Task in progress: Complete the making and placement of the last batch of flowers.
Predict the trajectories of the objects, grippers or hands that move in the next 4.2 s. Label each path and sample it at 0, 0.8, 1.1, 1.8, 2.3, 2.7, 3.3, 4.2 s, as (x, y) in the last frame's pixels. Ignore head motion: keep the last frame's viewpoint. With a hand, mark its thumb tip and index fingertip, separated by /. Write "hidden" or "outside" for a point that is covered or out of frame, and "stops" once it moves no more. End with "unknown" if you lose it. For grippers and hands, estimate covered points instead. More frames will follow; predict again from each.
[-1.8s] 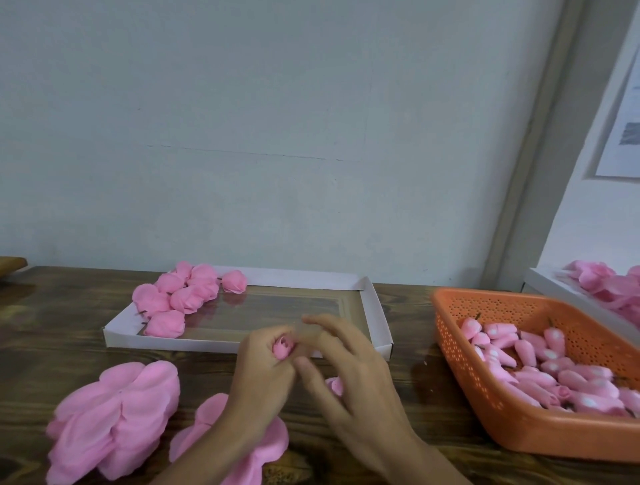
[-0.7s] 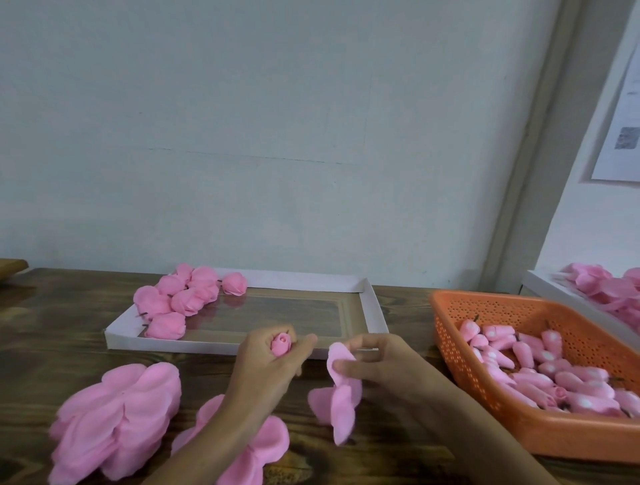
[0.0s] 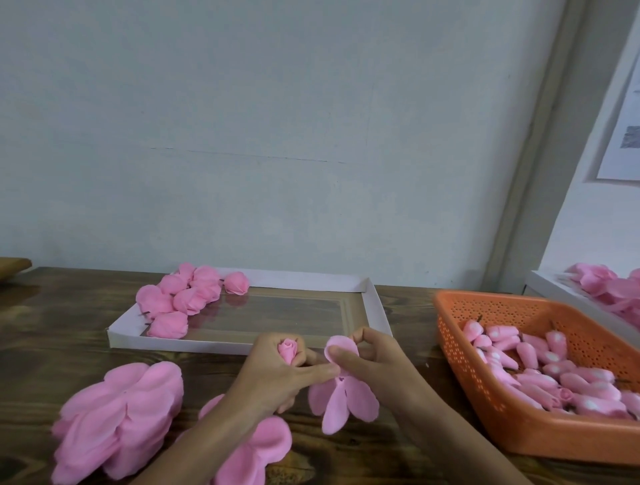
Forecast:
pink foam rose: (288, 351) (285, 348) (287, 352) (284, 344) (273, 335) (249, 326) (277, 348) (293, 337)
pink five-lobed petal sheet: (342, 383) (327, 389) (337, 387) (334, 380) (326, 349) (331, 366) (309, 387) (310, 385)
left hand: (335, 368)/(296, 376) (325, 368)/(307, 374) (330, 352)/(305, 381) (335, 379)/(287, 364) (324, 350)/(284, 356) (292, 314)/(274, 341) (293, 304)/(290, 345) (307, 312)/(315, 319)
right hand: (329, 344)/(338, 353) (328, 350)/(329, 358) (331, 344)/(333, 346) (334, 342)/(338, 340) (325, 341)/(320, 337) (334, 342)/(333, 341) (308, 365)/(299, 367) (300, 362)/(299, 360)

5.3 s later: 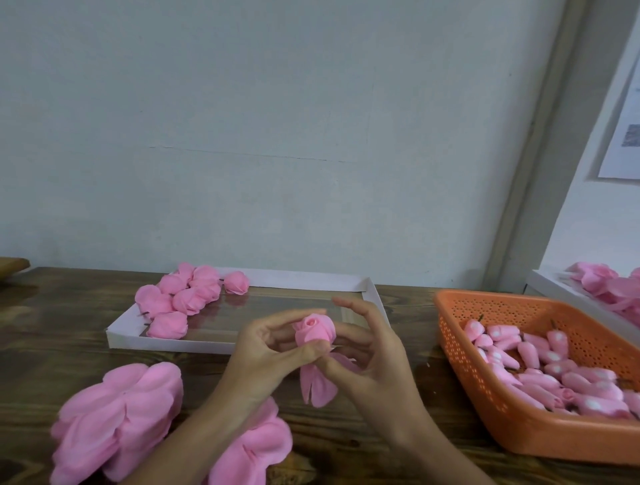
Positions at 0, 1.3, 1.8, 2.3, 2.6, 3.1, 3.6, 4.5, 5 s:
pink foam rose: (315, 331) (336, 324) (356, 315) (329, 341) (321, 345) (327, 338) (351, 331) (337, 329) (358, 310)
pink five-lobed petal sheet: (320, 375) (324, 354) (330, 343) (308, 351) (315, 365) (318, 368) (328, 352) (339, 356) (342, 338)
left hand: (325, 346)/(325, 307) (308, 308)/(315, 290) (318, 312)/(329, 329) (311, 321)/(313, 320) (317, 328)/(320, 325) (318, 317)/(327, 327) (313, 335)/(313, 329) (321, 330)/(316, 305) (331, 342)/(332, 335)
right hand: (316, 356)/(332, 303) (325, 344)/(332, 314) (343, 329)/(342, 305) (320, 363)/(321, 335) (313, 367)/(315, 338) (316, 366)/(332, 301) (335, 351)/(335, 327) (330, 357)/(337, 313) (346, 327)/(345, 304)

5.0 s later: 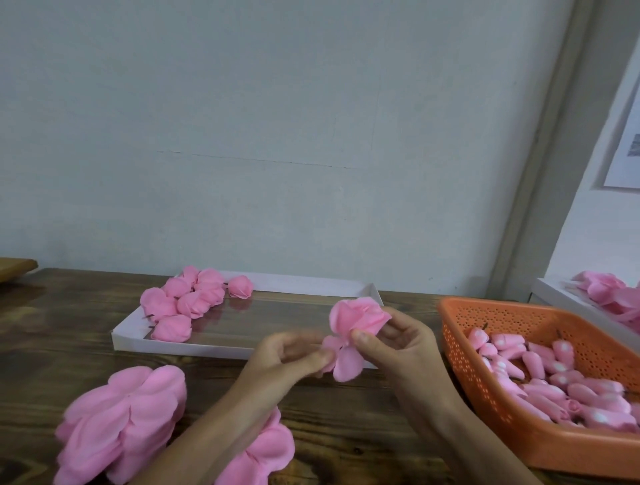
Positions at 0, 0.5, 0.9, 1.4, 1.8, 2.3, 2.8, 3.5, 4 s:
pink foam rose: (362, 317) (341, 340) (355, 326) (355, 326) (344, 328) (315, 351) (298, 343) stops
pink five-lobed petal sheet: (346, 345) (330, 364) (342, 354) (342, 333) (342, 333) hidden hidden hidden hidden
left hand: (334, 349)/(335, 341) (318, 334)/(323, 328) (322, 325)/(327, 309) (339, 346)/(333, 332) (340, 354)/(327, 317) (330, 385)/(329, 358) (320, 325)/(333, 336) (334, 346)/(326, 359) (342, 381)/(334, 364)
right hand: (350, 334)/(349, 310) (332, 361)/(334, 339) (337, 342)/(346, 326) (341, 338)/(351, 324) (333, 341)/(342, 328) (310, 363)/(315, 349) (315, 355)/(316, 342) (321, 361)/(326, 354) (329, 348)/(312, 341)

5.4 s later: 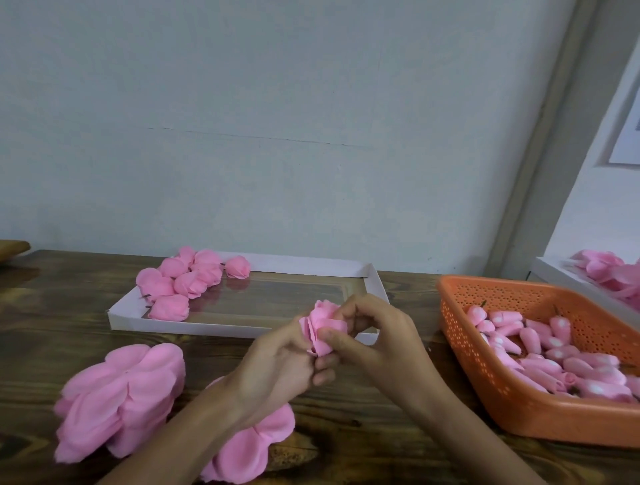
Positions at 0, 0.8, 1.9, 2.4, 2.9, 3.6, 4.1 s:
pink foam rose: (323, 327) (310, 312) (307, 311) (310, 318) (307, 327) (309, 333) (312, 328)
left hand: (323, 346)/(343, 330) (306, 297)/(335, 310) (321, 313)/(339, 308) (328, 320)/(330, 342) (323, 328)/(349, 325) (324, 332)/(348, 340) (328, 310)/(351, 317)
right hand: (320, 333)/(336, 333) (325, 325)/(327, 328) (326, 328)/(332, 298) (319, 328)/(331, 308) (329, 331)/(314, 308) (333, 341)/(332, 335) (323, 337)/(322, 329)

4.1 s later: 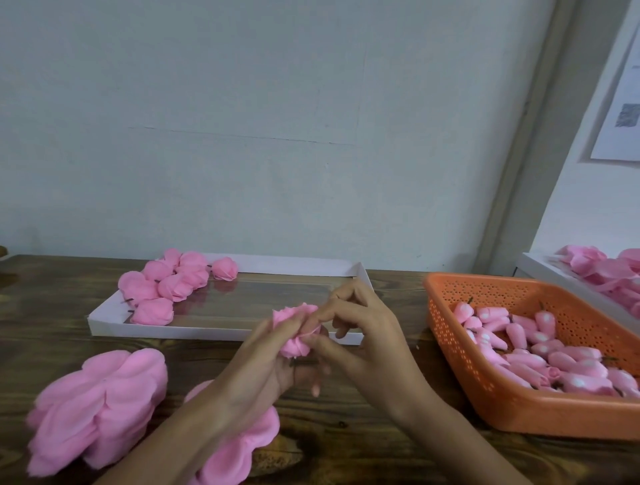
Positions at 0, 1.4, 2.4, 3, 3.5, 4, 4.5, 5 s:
pink foam rose: (296, 329) (300, 344) (262, 321) (269, 328) (272, 327) (269, 327) (262, 319) (265, 320)
left hand: (312, 311)/(336, 317) (345, 374)/(331, 362) (311, 308)/(312, 316) (324, 324)/(318, 341) (324, 314)/(311, 340) (319, 314)/(303, 346) (313, 312)/(292, 343) (316, 311)/(301, 343)
right hand: (307, 339)/(306, 330) (313, 347)/(305, 324) (276, 372)/(280, 320) (274, 333)/(257, 340) (275, 335)/(259, 353) (272, 343)/(254, 347) (272, 341)/(260, 338) (268, 344)/(255, 341)

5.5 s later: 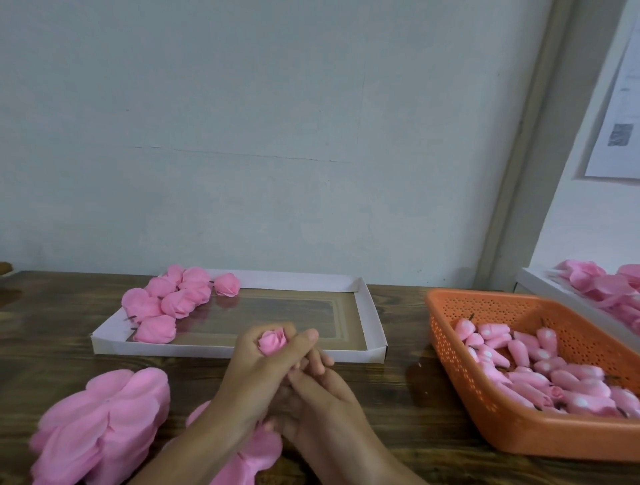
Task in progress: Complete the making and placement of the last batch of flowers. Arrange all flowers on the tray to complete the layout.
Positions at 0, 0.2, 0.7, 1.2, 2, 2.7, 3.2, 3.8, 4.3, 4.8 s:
pink foam rose: (272, 342) (276, 344) (279, 355) (282, 354) (304, 372) (243, 294) (231, 296) stops
left hand: (316, 332)/(297, 364) (323, 337)/(301, 371) (306, 346)/(316, 337) (281, 358)/(298, 342) (313, 393)/(317, 297) (302, 389)/(295, 386) (296, 390)/(292, 380) unknown
right hand: (273, 368)/(262, 360) (279, 365)/(266, 366) (292, 370)/(279, 342) (289, 372)/(283, 350) (293, 387)/(287, 365) (243, 296)/(247, 288) (240, 300)/(241, 270) unknown

